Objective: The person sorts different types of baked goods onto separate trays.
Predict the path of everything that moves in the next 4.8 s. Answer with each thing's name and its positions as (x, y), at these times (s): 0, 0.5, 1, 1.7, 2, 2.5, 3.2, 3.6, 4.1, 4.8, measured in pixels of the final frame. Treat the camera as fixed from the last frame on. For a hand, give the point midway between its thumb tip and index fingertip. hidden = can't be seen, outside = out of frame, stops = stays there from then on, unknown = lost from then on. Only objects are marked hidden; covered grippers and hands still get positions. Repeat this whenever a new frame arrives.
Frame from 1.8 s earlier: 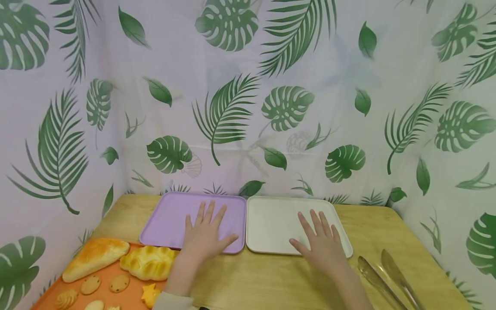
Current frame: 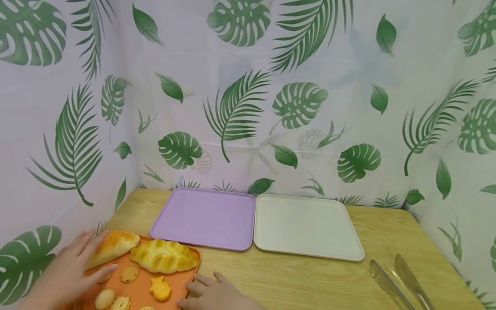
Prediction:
orange tray: (124, 284) (137, 285) (160, 287) (195, 290) (214, 293) (246, 295) (279, 295) (284, 295) stops
long ridged croissant bread: (164, 256) (177, 258) (197, 260) (226, 264) (242, 266) (270, 269) (298, 269) stops
triangular toasted bread: (115, 245) (121, 252) (139, 257) (165, 261) (182, 264) (209, 267) (238, 269) stops
fish-shaped cookie: (160, 288) (179, 291) (204, 292) (236, 297) (255, 300) (287, 304) (318, 304) (323, 304) stops
round chocolate chip cookie: (129, 274) (146, 278) (168, 281) (197, 286) (215, 289) (244, 293) (275, 294) (279, 294) stops
left hand: (133, 240) (135, 246) (137, 259) (159, 274) (173, 276) (200, 280) (226, 282) (231, 282) stops
right hand: (194, 303) (215, 301) (239, 301) (271, 304) (289, 306) (319, 306) (348, 303) (353, 293) (390, 266) unknown

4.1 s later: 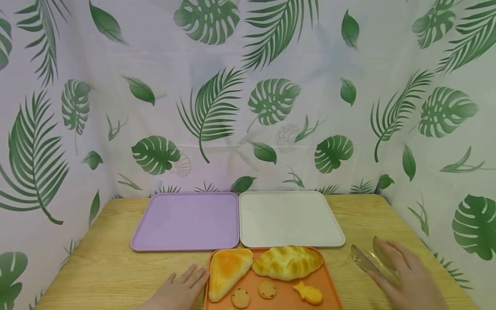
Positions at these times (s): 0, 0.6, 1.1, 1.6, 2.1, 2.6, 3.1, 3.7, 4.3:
metal tongs: (380, 265) hidden hidden (390, 264) (390, 248) (369, 238) (352, 253) (342, 256) (338, 254)

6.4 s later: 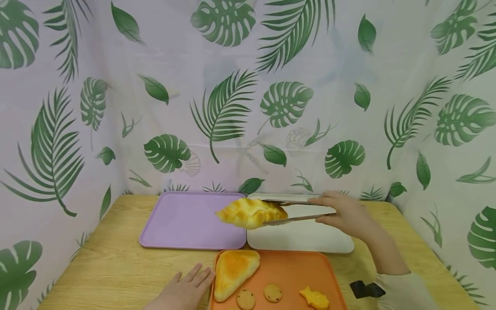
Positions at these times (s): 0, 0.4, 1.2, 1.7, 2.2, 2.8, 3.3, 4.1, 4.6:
metal tongs: (303, 211) (275, 196) (225, 189) (219, 192) (218, 196) (238, 194) (268, 208) (284, 248) (277, 253)
long ridged croissant bread: (251, 213) (227, 201) (189, 194) (185, 199) (187, 203) stops
right hand: (314, 207) (287, 193) (245, 186) (236, 188) (237, 191) (253, 190) (280, 202) (297, 237) (291, 240)

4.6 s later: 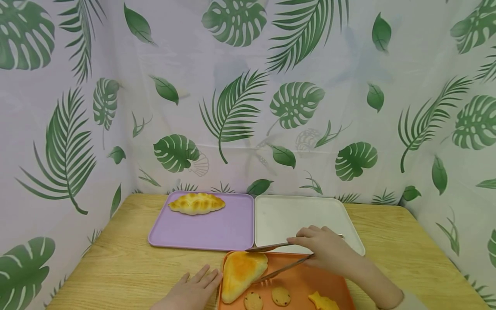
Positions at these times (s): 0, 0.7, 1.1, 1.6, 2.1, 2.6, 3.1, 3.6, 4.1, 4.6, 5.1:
metal tongs: (285, 257) (286, 255) (291, 250) (291, 230) (272, 215) (260, 213) (261, 213) (275, 210) (308, 226) (339, 255) (360, 282)
triangular toasted bread: (243, 272) (244, 272) (247, 264) (246, 241) (231, 226) (225, 225) stops
right hand: (300, 243) (298, 246) (303, 241) (303, 224) (283, 210) (274, 208) (273, 208) (288, 206) (316, 222) (347, 250) (367, 276)

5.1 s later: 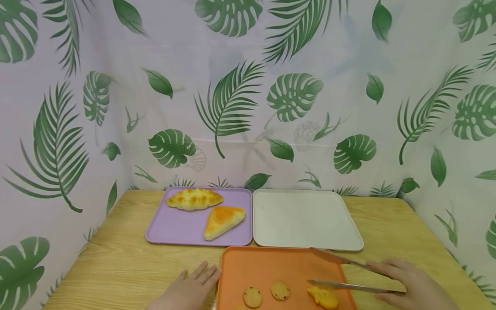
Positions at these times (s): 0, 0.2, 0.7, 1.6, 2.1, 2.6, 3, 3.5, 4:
metal tongs: (359, 276) (362, 286) (360, 296) (361, 277) (360, 250) (360, 224) (356, 212) (352, 205) (353, 204)
fish-shaped cookie: (323, 297) (323, 297) (323, 297) (320, 275) (321, 247) (323, 222) (324, 209) (327, 203) (328, 204)
right hand: (365, 269) (369, 277) (369, 285) (364, 271) (365, 245) (365, 222) (361, 211) (358, 204) (360, 204)

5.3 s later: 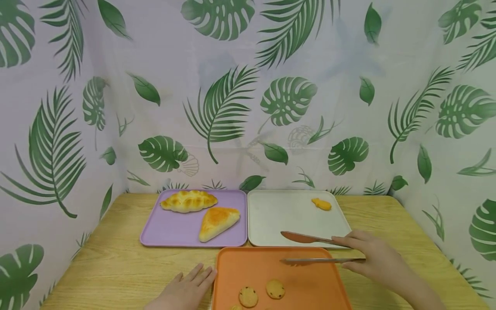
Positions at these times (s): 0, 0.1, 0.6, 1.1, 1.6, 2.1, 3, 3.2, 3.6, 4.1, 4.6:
metal tongs: (329, 251) (324, 256) (311, 278) (314, 286) (325, 277) (348, 249) (360, 229) (361, 229) (361, 226) (359, 241) (363, 274)
round chocolate chip cookie: (275, 289) (275, 289) (275, 289) (277, 290) (286, 276) (305, 248) (328, 226) (330, 228) stops
right hand: (336, 246) (332, 250) (320, 268) (324, 277) (334, 268) (352, 245) (365, 227) (366, 227) (365, 227) (366, 239) (369, 268)

